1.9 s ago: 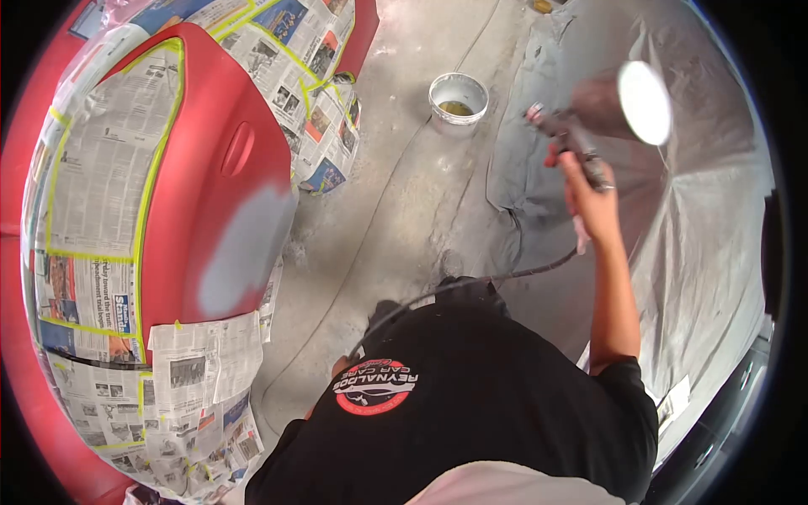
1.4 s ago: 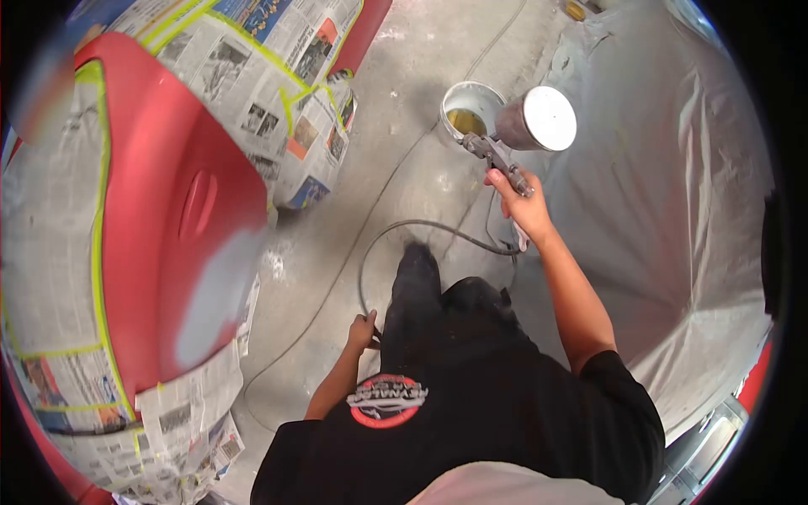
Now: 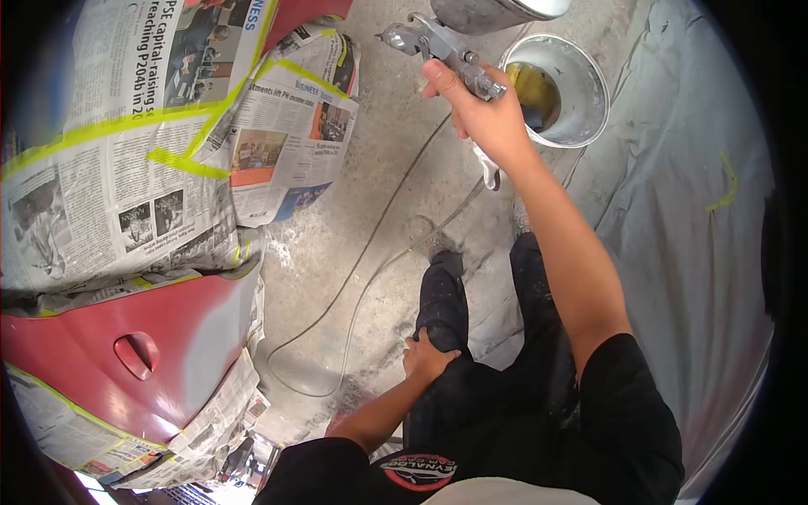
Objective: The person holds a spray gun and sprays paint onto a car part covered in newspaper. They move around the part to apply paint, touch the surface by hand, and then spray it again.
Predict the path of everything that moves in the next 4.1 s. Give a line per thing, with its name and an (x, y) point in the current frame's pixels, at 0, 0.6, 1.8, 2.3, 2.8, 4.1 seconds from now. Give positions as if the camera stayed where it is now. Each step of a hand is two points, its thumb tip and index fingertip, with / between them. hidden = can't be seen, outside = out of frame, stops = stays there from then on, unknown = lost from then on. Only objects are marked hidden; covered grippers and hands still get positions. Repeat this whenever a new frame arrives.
metal spray gun with paint cup: (452, 48) (465, 51) (461, 61) (456, 78) (456, 77) hidden
long dark air hose: (369, 283) (373, 275) (376, 274) (380, 278) (399, 277) hidden
left hand: (458, 355)/(421, 328) (459, 353)/(422, 326) (458, 352)/(423, 326) (458, 352)/(424, 326) (460, 351)/(426, 324) (528, 300)/(497, 298)
right hand: (417, 72)/(433, 72) (436, 83)/(464, 82) (430, 101)/(466, 82) (423, 119)/(446, 106) (427, 114)/(443, 107) unknown

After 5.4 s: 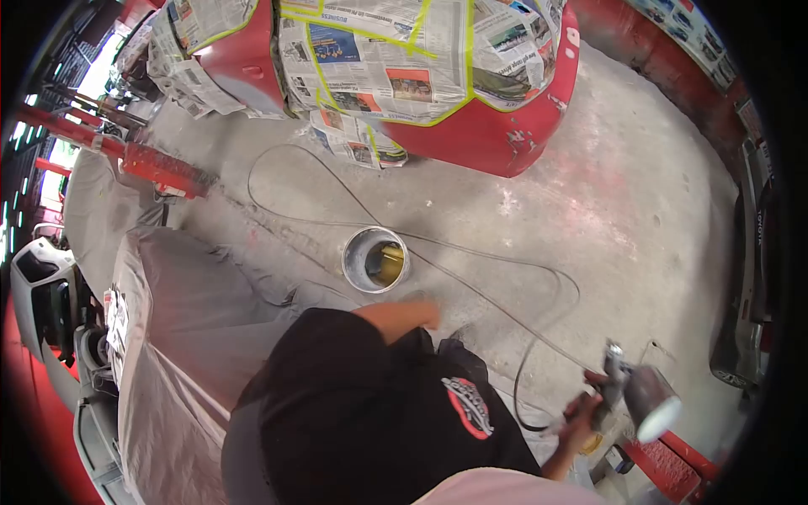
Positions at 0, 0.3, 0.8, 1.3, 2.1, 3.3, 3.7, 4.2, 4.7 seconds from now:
metal spray gun with paint cup: (625, 385) (540, 304) (491, 250) (501, 254) (501, 241) (472, 200) (276, 39) (311, 92) (470, 232)
long dark air hose: (543, 322) (513, 246) (474, 216) (438, 210) (440, 221) (398, 193) (349, 166) (287, 184) (392, 200)
left hand: (432, 331)/(427, 325) (411, 355)/(395, 324) (390, 338)/(381, 308) (382, 327)/(381, 309) (351, 312)/(364, 328) (368, 240)/(360, 250) (351, 311)/(344, 320) (337, 336)/(337, 349) (371, 308)/(366, 305)
right hand: (596, 393)/(588, 382) (521, 313)/(521, 314) (472, 252)/(475, 255) (484, 259)/(482, 264) (481, 246)/(484, 253) (456, 214)/(452, 219) (264, 54)/(273, 61) (297, 109)/(304, 113) (452, 241)/(453, 250)

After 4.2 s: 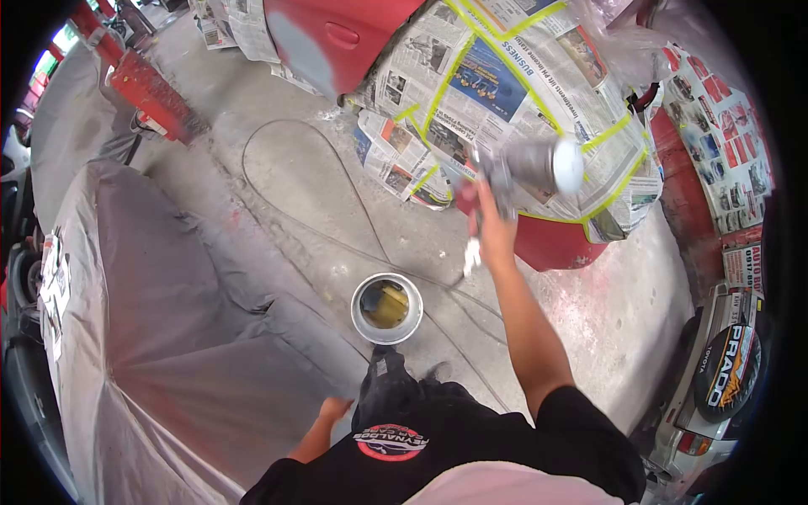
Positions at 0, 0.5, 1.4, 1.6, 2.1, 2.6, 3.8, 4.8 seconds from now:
metal spray gun with paint cup: (508, 174) (545, 361) (561, 334) (567, 329) (574, 337) (570, 334) (579, 342) (584, 336)
long dark air hose: (417, 275) (478, 297) (536, 316) (537, 316) (536, 317) (539, 318) (540, 314) (562, 323)
left hand: (353, 400)/(348, 410) (409, 387)/(396, 377) (418, 402)/(407, 371) stops
right hand: (481, 184)/(473, 186) (529, 365)/(523, 369) (551, 333)/(545, 335) (557, 326)/(549, 329) (565, 332)/(557, 334) (559, 330)/(551, 335) (571, 339)/(562, 339) (576, 335)/(564, 336)

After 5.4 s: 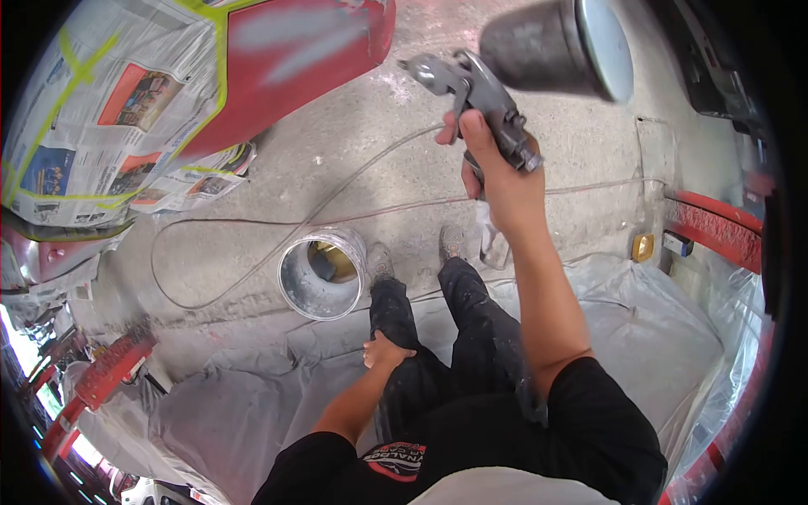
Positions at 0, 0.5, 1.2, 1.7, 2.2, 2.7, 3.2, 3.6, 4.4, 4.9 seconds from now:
metal spray gun with paint cup: (490, 86) (541, 41) (524, 96) (535, 88) (516, 104) (522, 107) (470, 117) (468, 102) (452, 112) (452, 126)
long dark air hose: (379, 157) (421, 140) (436, 136) (440, 135) (428, 141) (425, 142) (405, 146) (407, 143) (403, 145) (395, 147)
right hand: (462, 108)/(449, 124) (514, 51)/(499, 73) (507, 120)/(495, 134) (512, 111)/(506, 122) (493, 123)/(490, 135) (506, 115)/(487, 129) (453, 121)/(447, 136) (452, 111)/(448, 125) (437, 124)/(444, 135) (436, 144)/(441, 154)

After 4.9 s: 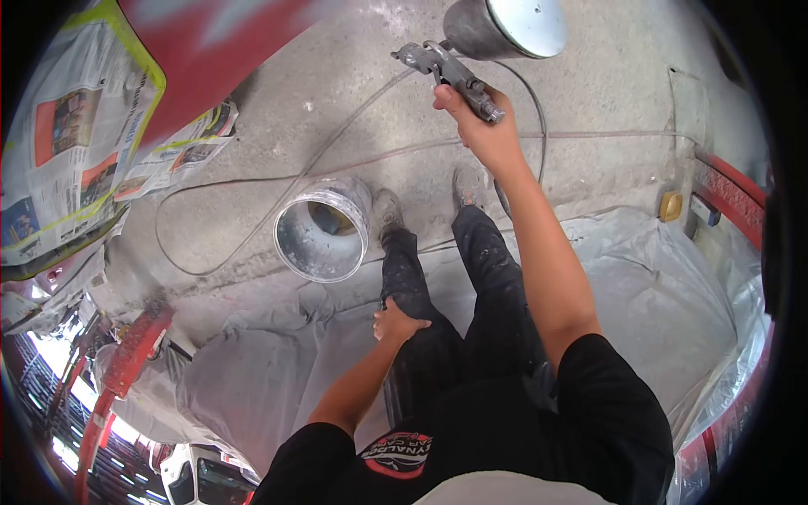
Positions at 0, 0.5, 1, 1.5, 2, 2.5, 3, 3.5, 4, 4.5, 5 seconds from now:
metal spray gun with paint cup: (454, 63) (489, 44) (521, 44) (546, 32) outside outside hidden hidden hidden hidden hidden
long dark air hose: (372, 98) (380, 95) (385, 91) (430, 71) outside outside outside hidden hidden hidden hidden
left hand: (428, 325)/(387, 300) (427, 326)/(387, 304) (427, 326)/(387, 302) (440, 312)/(395, 285) (483, 298)/(444, 252) (476, 259)/(430, 214) (530, 225)/(472, 194) (556, 217)/(495, 195) (551, 216)/(490, 197) (552, 213)/(489, 196) (599, 171)/(532, 137)
right hand: (432, 90)/(442, 101) (456, 66)/(466, 78) (492, 72)/(484, 92) (528, 47)/(514, 68) (619, 7)/(600, 33) outside unknown

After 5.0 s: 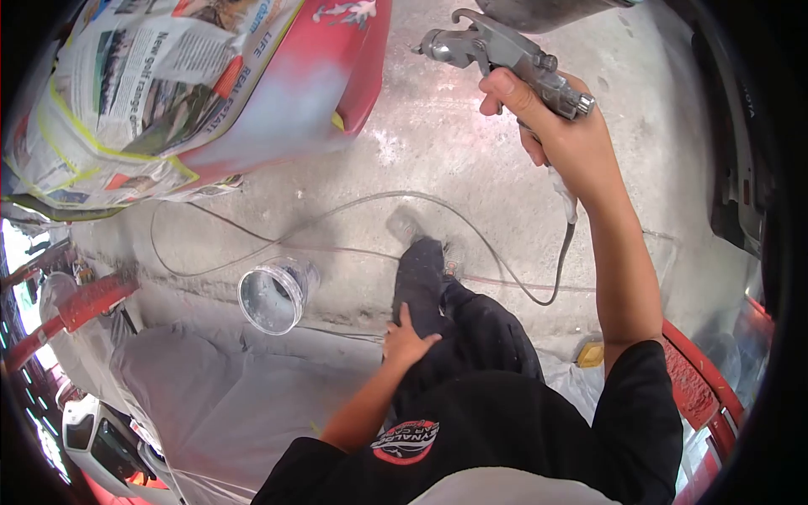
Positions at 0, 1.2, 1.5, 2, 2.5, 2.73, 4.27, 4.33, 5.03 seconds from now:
metal spray gun with paint cup: (511, 50) outside outside outside outside outside outside (522, 1) outside
long dark air hose: (410, 193) (491, 31) (498, 32) (476, 37) (470, 62) (481, 52) (495, 93) stops
left hand: (438, 338)/(400, 303) (480, 279)/(436, 257) stops
right hand: (487, 78)/(488, 94) outside outside outside outside outside/(513, 17) outside/(514, 12) (513, 4)/(515, 18) outside/(526, 13)

